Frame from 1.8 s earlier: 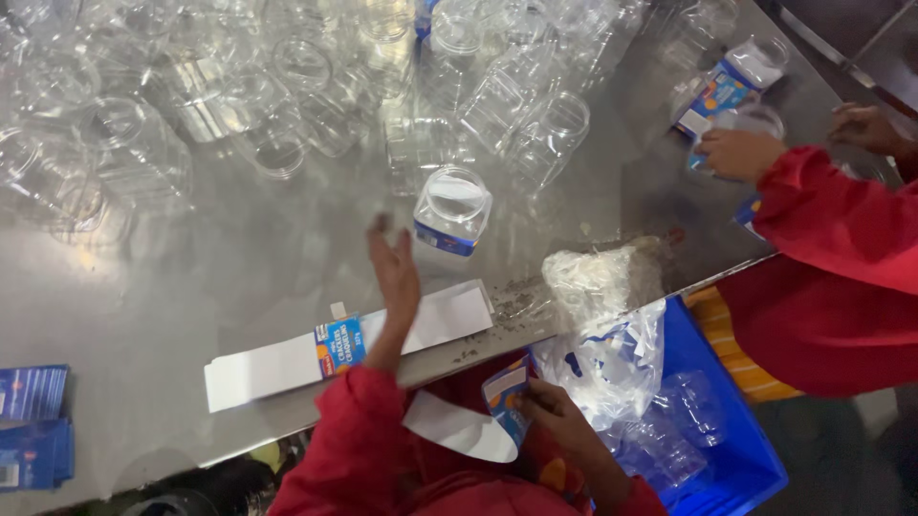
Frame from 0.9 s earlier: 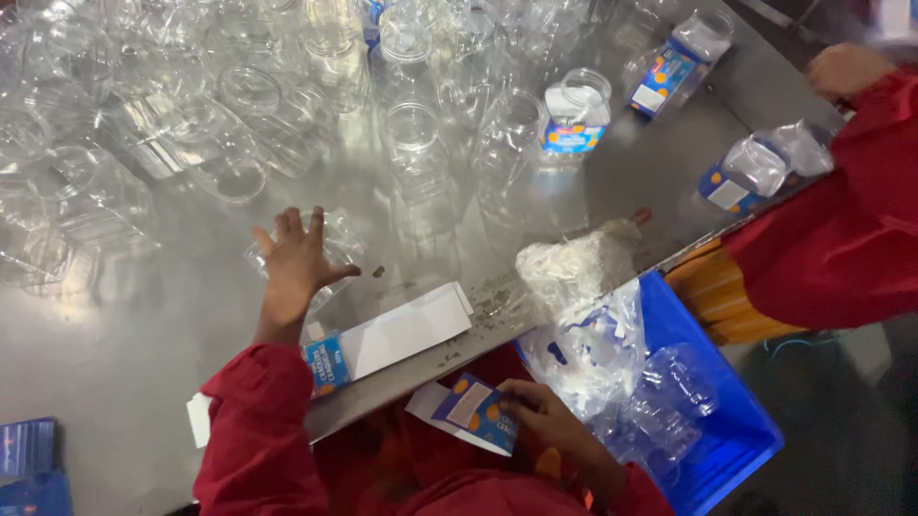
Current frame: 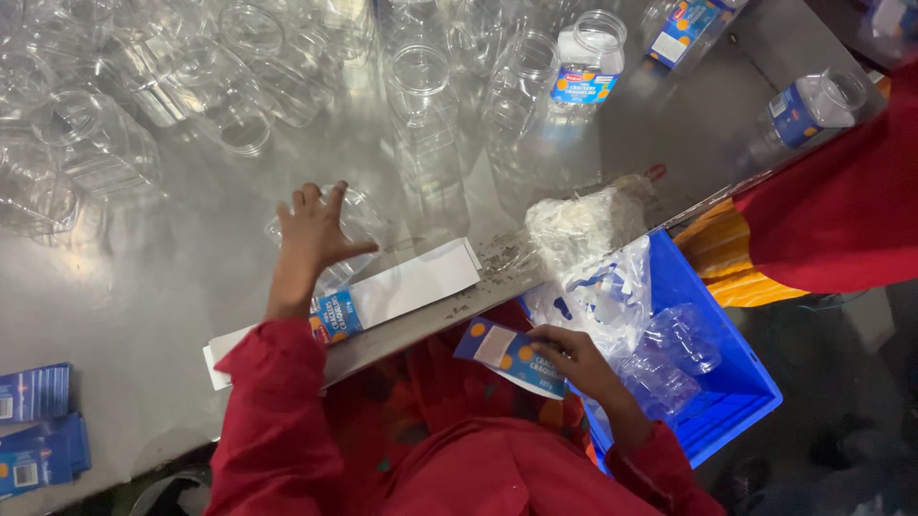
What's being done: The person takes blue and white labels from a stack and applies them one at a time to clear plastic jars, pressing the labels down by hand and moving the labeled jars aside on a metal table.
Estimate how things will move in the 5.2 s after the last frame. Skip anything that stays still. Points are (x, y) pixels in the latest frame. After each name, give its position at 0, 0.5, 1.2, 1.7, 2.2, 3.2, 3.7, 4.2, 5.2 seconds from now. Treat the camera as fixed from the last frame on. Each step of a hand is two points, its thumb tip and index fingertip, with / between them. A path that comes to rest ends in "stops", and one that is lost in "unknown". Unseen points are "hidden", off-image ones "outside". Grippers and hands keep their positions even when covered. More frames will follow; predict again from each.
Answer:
clear plastic jar: (324, 238) (401, 392) (386, 417) (386, 414) (393, 415) (459, 341) (377, 316) (465, 344) (596, 151)
blue and white label: (514, 357) (520, 303) (398, 427) (399, 422) (420, 391) (451, 308) (387, 295) (476, 318) (603, 149)
left hand: (373, 256)/(339, 185) (443, 399)/(417, 337) (438, 452)/(416, 360) (439, 470)/(396, 359) (434, 439)/(399, 380) (439, 410)/(412, 354) (411, 361)/(396, 340) (459, 384)/(430, 348) (421, 322)/(376, 276)
right hand: (536, 349)/(529, 343) (568, 292)/(566, 286) (477, 406)/(483, 395) (507, 391)/(486, 377) (478, 445)/(458, 435) (509, 388)/(517, 341) (484, 410)/(489, 370) (533, 380)/(546, 367) (527, 241)/(551, 208)

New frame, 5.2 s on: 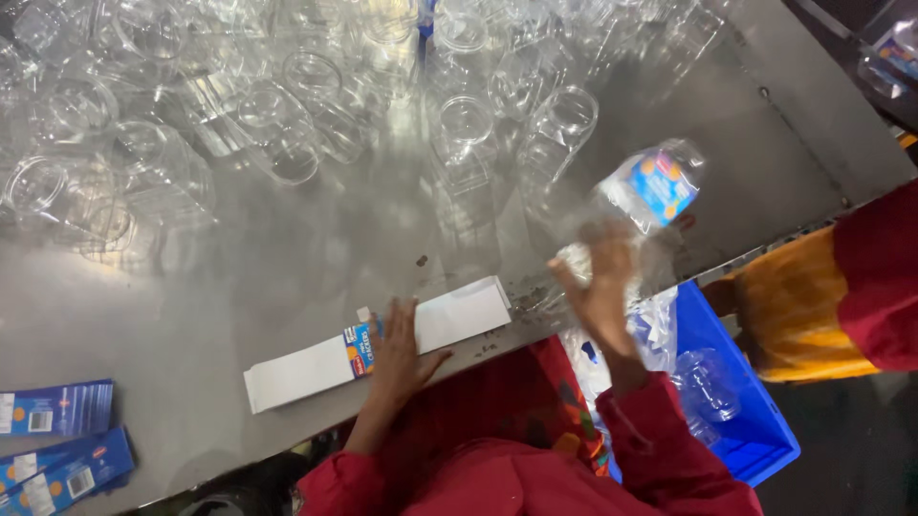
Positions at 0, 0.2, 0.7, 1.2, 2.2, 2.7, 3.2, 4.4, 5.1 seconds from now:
clear plastic jar: (653, 188) (756, 126) stops
clear plastic jar: (465, 143) (465, 143) (465, 143) (465, 143) (465, 143) (465, 143) (465, 143) (465, 143) (451, 177)
blue and white label: (660, 186) (757, 127) stops
blue and white label: hidden (449, 307) (457, 298) (525, 236) (486, 411) (484, 407) (338, 347) (448, 392) (499, 413)
left hand: (452, 344)/(411, 297) (450, 333)/(426, 291) (451, 328)/(429, 286) (485, 367)/(469, 331) (489, 392)/(485, 383) (483, 393)/(478, 384) (246, 351)/(221, 343) (434, 345)/(444, 350) (456, 200)/(435, 167)
right hand: (559, 270)/(584, 238) (495, 299)/(495, 280) (489, 279)/(494, 268) (540, 334)/(537, 323) (507, 349)/(496, 364) (524, 335)/(522, 337) (495, 376)/(499, 377) (619, 322)/(618, 313) (528, 403)/(521, 401)

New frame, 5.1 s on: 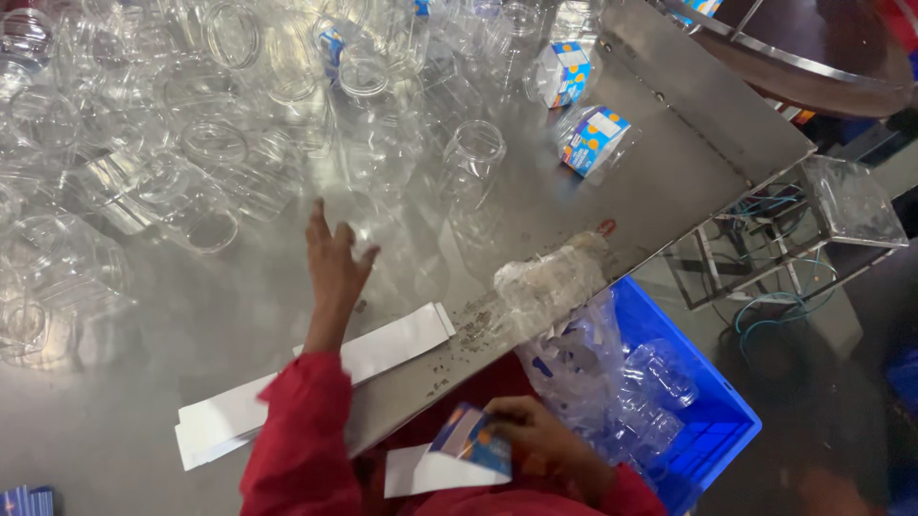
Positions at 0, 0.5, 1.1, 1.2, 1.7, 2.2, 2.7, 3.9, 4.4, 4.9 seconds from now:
clear plastic jar: (359, 229) (438, 470) (444, 471) (448, 471) (454, 369) (453, 417) (470, 342) (490, 159) stops
blue and white label: (459, 451) (507, 362) (448, 478) (452, 472) (440, 359) (461, 400) (463, 340) (493, 157) stops
blue and white label: hidden hidden hidden hidden hidden hidden hidden (419, 390) (427, 414) (446, 418)
left hand: (378, 247)/(349, 220) (432, 463)/(420, 419) (446, 512)/(421, 411) (443, 511)/(421, 416) (423, 426)/(420, 408) (478, 449)/(462, 448) (421, 432)/(385, 401) (462, 437)/(454, 431) (450, 436)/(446, 422) (464, 433)/(455, 433)
right hand: (490, 432)/(484, 431) (536, 352)/(526, 347) (482, 444)/(484, 432) (492, 440)/(485, 423) (504, 403)/(498, 364) (497, 412)/(503, 398) (492, 367)/(514, 295) (460, 410)/(457, 404) (483, 377)/(478, 378) (512, 350)/(497, 355)

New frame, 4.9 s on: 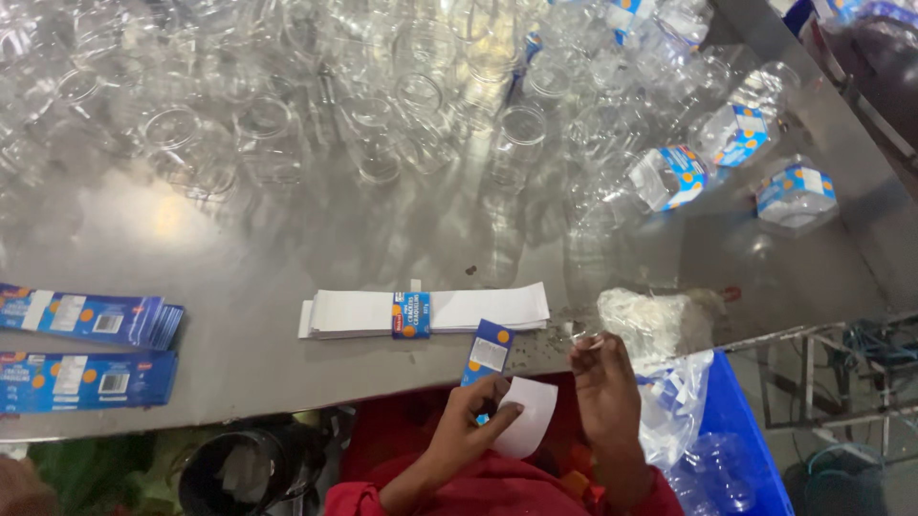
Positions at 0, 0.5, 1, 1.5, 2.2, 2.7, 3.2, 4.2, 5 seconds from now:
clear plastic jar: (372, 143) (372, 143) (372, 143) (372, 143) (372, 143) (372, 143) (356, 214) (498, 439) (515, 402)
blue and white label: (505, 390) (414, 343) (428, 337) (463, 400) (484, 412) (519, 411) (530, 421) (516, 451) (505, 373)
left hand: (517, 410)/(507, 407) (403, 339)/(376, 317) (320, 313)/(287, 300) (523, 398)/(520, 393) (495, 361)/(494, 377) (466, 205)/(455, 171) (393, 223)/(356, 173) (481, 422)/(476, 378) (467, 397)/(465, 367)
right hand: (593, 358)/(577, 356) (522, 382)/(525, 352) (546, 369)/(538, 356) (537, 378)/(536, 378) (653, 392)/(658, 377) (554, 398)/(549, 384) (542, 421)/(531, 415) (531, 435)/(537, 429) (529, 453)/(525, 388)

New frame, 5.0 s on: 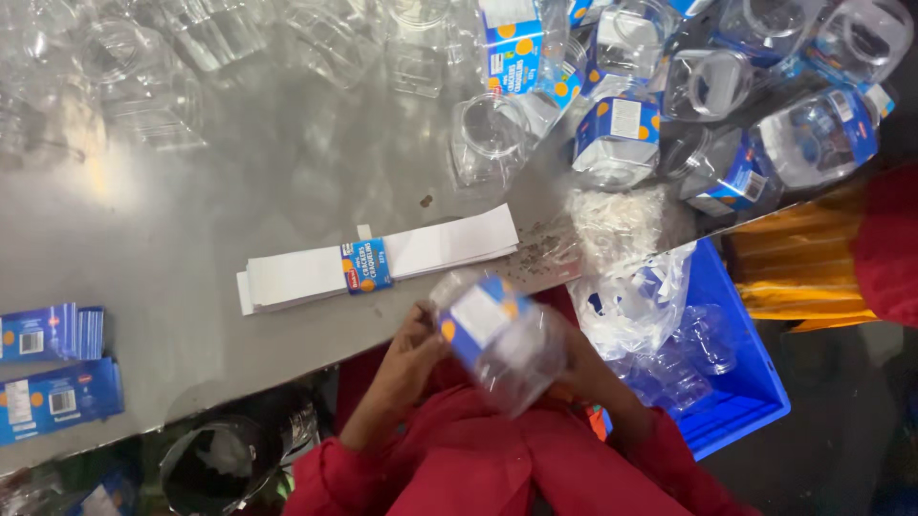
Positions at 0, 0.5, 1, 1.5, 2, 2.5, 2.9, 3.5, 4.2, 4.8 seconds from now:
clear plastic jar: (498, 341) (499, 331) (495, 363) (573, 199) (572, 184) stops
blue and white label: (480, 315) (519, 312) (521, 369) (552, 215) (553, 205) stops
blue and white label: hidden hidden hidden hidden (465, 257) (494, 212) (535, 344) (509, 359) (507, 354) (505, 350)
left hand: (452, 339)/(447, 309) (493, 371)/(485, 337) (501, 385)/(495, 365) (472, 281)/(446, 235) (471, 289)/(452, 248) (479, 305)/(472, 274) (525, 355)/(524, 319) (512, 348)/(514, 328) (509, 338)/(503, 327) (496, 337)/(481, 339)
right hand: (520, 386)/(510, 322) (540, 336)/(550, 323) (521, 376)/(516, 302) (542, 230)/(571, 200) (514, 237)/(510, 230) (622, 197)/(618, 189) (525, 316)/(528, 303) (524, 332)/(525, 327) (555, 313)/(545, 316) (593, 275)/(588, 270)

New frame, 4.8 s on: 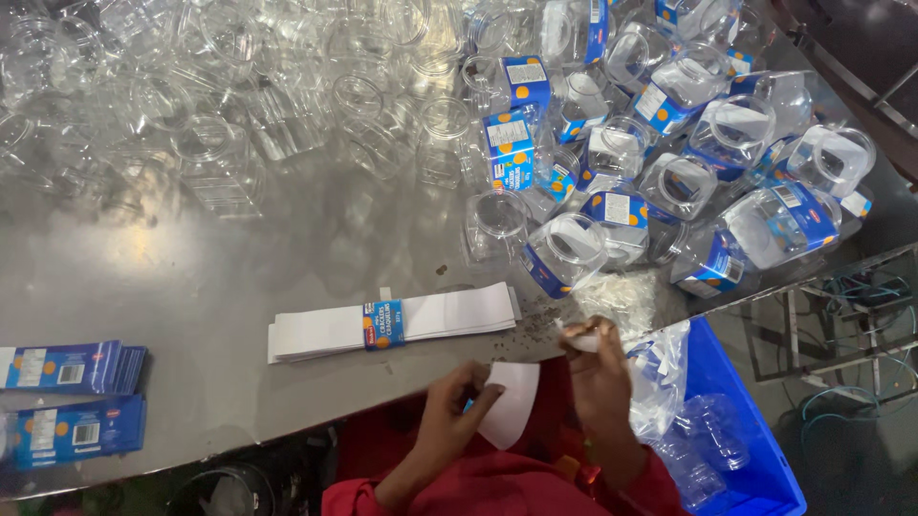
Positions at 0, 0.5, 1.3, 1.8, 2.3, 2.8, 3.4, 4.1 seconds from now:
clear plastic jar: (496, 226) (496, 226) (496, 226) (496, 226) (478, 226) (483, 363) (502, 429) (516, 398)
blue and white label: (506, 403) (421, 332) (462, 415) (477, 411) (512, 411) (546, 389) (507, 446) (475, 372)
left hand: (498, 390)/(483, 391) (326, 324)/(266, 315) (513, 391)/(513, 382) (487, 357)/(497, 353) (468, 267)/(458, 238) (458, 384)/(433, 322) (470, 423)/(478, 362) (435, 389)/(447, 342)
right hand: (590, 332)/(585, 328) (546, 370)/(540, 360) (527, 377)/(523, 366) (586, 383)/(593, 350) (533, 408)/(526, 401) (576, 374)/(569, 359) (526, 419)/(534, 410) (543, 393)/(534, 355)

